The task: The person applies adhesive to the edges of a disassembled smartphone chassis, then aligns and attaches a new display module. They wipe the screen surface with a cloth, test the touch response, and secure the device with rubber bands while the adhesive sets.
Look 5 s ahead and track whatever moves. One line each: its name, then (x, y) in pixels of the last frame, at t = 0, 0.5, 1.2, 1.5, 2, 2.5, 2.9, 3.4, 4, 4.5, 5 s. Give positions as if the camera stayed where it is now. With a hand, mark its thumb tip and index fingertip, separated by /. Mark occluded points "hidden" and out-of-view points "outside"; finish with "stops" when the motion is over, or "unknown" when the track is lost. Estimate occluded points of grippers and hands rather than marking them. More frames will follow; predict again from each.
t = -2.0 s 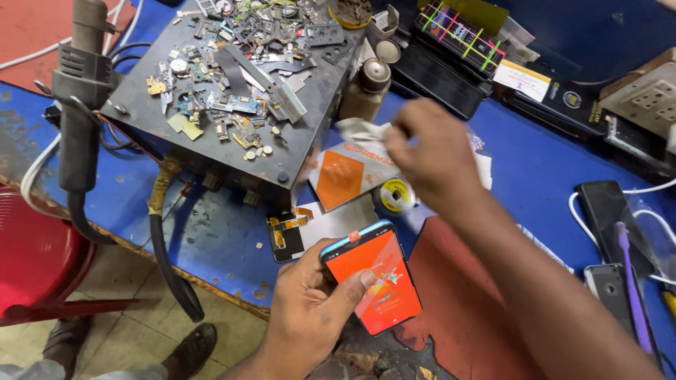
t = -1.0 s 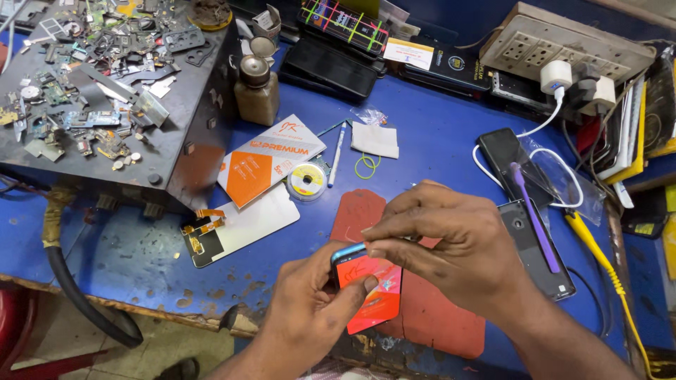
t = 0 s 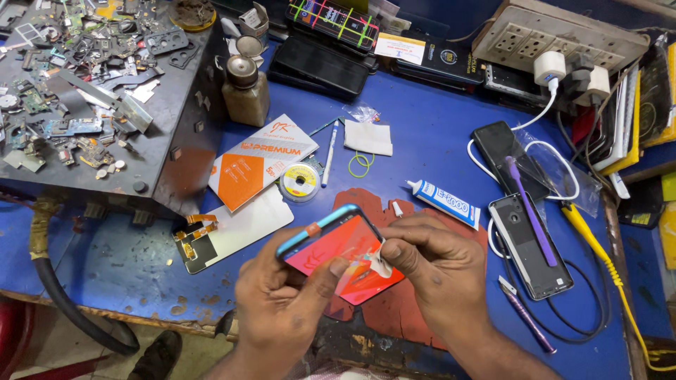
blue smartphone: (340, 256) (316, 238) (360, 271) (388, 291) (402, 286) (391, 275) (387, 260) (365, 236) (333, 196) (330, 185) (322, 177)
crumpled white wiping cloth: (381, 264) (391, 271) (413, 233) (411, 255) (415, 256) (443, 262) (436, 240) (404, 252) (404, 252) (410, 236) (372, 281)
left hand: (336, 265)/(323, 236) (303, 249)/(283, 219) (332, 278)/(339, 264) (404, 288)/(401, 277) (418, 282)/(416, 262) (404, 276)/(399, 259) (397, 257)/(396, 247) (372, 230)/(365, 210) (319, 179)/(311, 178) (308, 174)/(299, 165) (292, 158)/(290, 155)
right hand: (387, 249)/(382, 236) (400, 260)/(394, 246) (404, 219)/(397, 213) (400, 245)/(394, 233) (418, 248)/(412, 233) (440, 255)/(434, 245) (440, 232)/(430, 215) (409, 246)/(400, 237) (415, 243)/(399, 234) (422, 235)/(401, 225) (377, 265)/(367, 265)

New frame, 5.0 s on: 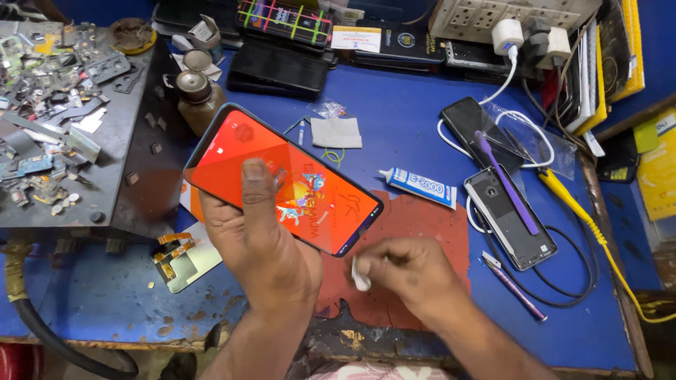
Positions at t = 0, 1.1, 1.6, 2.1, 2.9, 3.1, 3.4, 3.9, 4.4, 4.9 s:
blue smartphone: (285, 179) (338, 216) (375, 268) (396, 253) (380, 234) (379, 244) (383, 256) (382, 262) (386, 274) (385, 278)
crumpled white wiping cloth: (360, 274) (462, 266) stops
left hand: (251, 165)/(249, 163) (305, 202)/(305, 186) (323, 274)/(325, 249) (351, 270)/(354, 241) (375, 256)/(370, 238) (370, 242)/(364, 219) (368, 230)/(366, 213) (366, 232)/(365, 214) (371, 242)/(372, 224) (372, 249)/(370, 231)
right hand: (364, 257)/(356, 259) (374, 264)/(376, 244) (420, 286)/(414, 255) (436, 258)/(430, 235) (396, 248)/(390, 234) (400, 255)/(394, 245) (401, 267)/(393, 252) (402, 272)/(393, 258) (408, 256)/(405, 229) (408, 258)/(404, 234)

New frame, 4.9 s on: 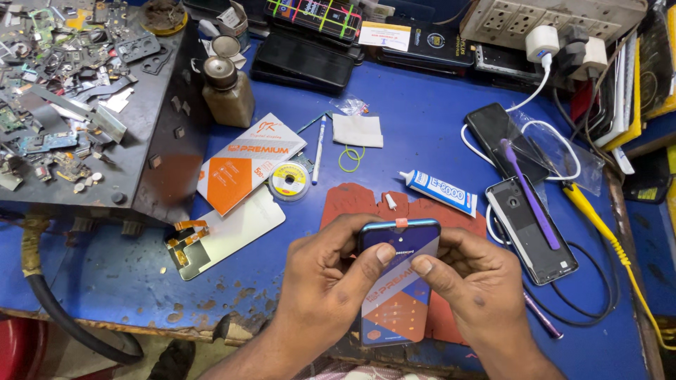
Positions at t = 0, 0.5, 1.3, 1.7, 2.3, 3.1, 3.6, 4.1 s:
blue smartphone: (397, 282) (383, 258) (324, 277) (301, 266) (327, 265) (341, 236) (331, 182) (390, 232)
yellow-green rubber band: (349, 160) (349, 160) (349, 160) (349, 160) (354, 183) (368, 236) (387, 215) (419, 242)
left hand: (388, 251)/(386, 233) (368, 235)/(366, 206) (308, 258)/(306, 225) (305, 246)/(302, 223) (348, 253)/(350, 223) (344, 205)/(318, 200) (258, 119)/(292, 103) (402, 210)/(397, 153)
right hand: (421, 263)/(418, 238) (410, 282)/(406, 256) (369, 320)/(361, 299) (364, 181)/(363, 173) (376, 185)/(379, 187) (396, 311)/(389, 275) (492, 308)/(512, 327) (458, 304)/(435, 239)

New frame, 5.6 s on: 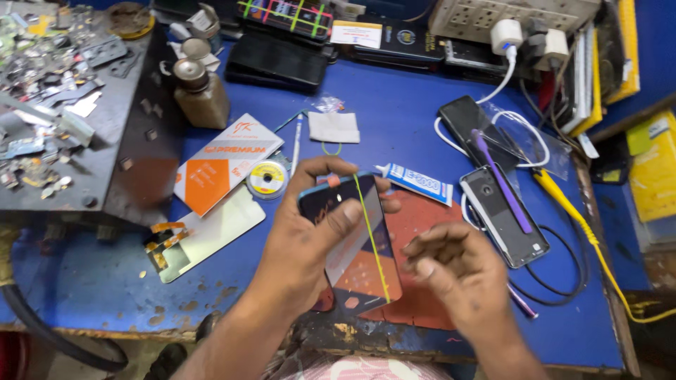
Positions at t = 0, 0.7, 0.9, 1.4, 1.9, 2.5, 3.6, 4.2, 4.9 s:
blue smartphone: (352, 241) (350, 280) (313, 256) (306, 255) (365, 290) (312, 236) (361, 236) (388, 278) (374, 296)
yellow-green rubber band: (372, 239) (344, 256) (298, 252) (290, 258) (349, 272) (293, 243) (339, 230) (374, 284) hidden
yellow-green rubber band: (332, 148) (332, 148) (332, 148) (341, 189) (419, 236) (340, 233) (389, 241) (423, 284) (373, 291)
left hand: (356, 210)/(351, 176) (357, 285)/(369, 250) (320, 250)/(333, 233) (309, 245)/(320, 221) (374, 280)/(376, 269) (317, 217)/(309, 190) (385, 246)/(374, 165) (386, 298)/(419, 254) (373, 314)/(401, 269)
right hand: (423, 265)/(428, 235) (368, 243)/(357, 222) (345, 159)/(347, 150) (357, 180)/(365, 171) (436, 260)/(445, 196) (366, 299)/(373, 292) (415, 296)/(395, 242) (433, 286)/(416, 250) (426, 283)/(407, 258)

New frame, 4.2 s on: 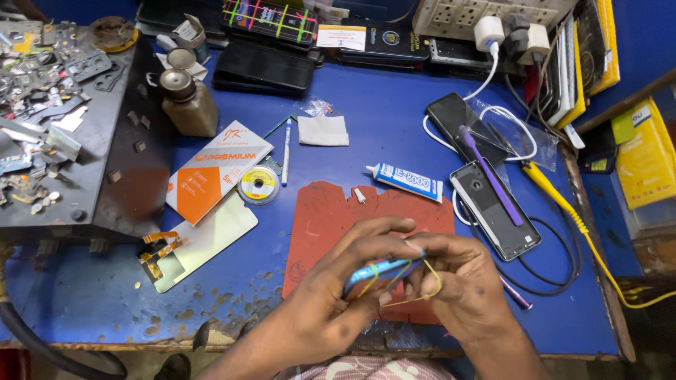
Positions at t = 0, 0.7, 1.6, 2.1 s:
blue smartphone: (382, 277) (370, 296) (287, 309) (278, 314)
yellow-green rubber band: (369, 283) hidden (274, 304) (263, 307)
yellow-green rubber band: (418, 281) (369, 290) (293, 292) (285, 295)
orange and white Premium packet: (218, 171) (218, 171) (224, 155) (228, 146)
left hand: (382, 296)/(412, 251) (370, 313)/(395, 267) (302, 314)/(300, 265) (296, 313)/(291, 260)
right hand: (429, 283)/(411, 248) (420, 279)/(401, 256) (253, 185)/(260, 174) (254, 173)/(266, 163)

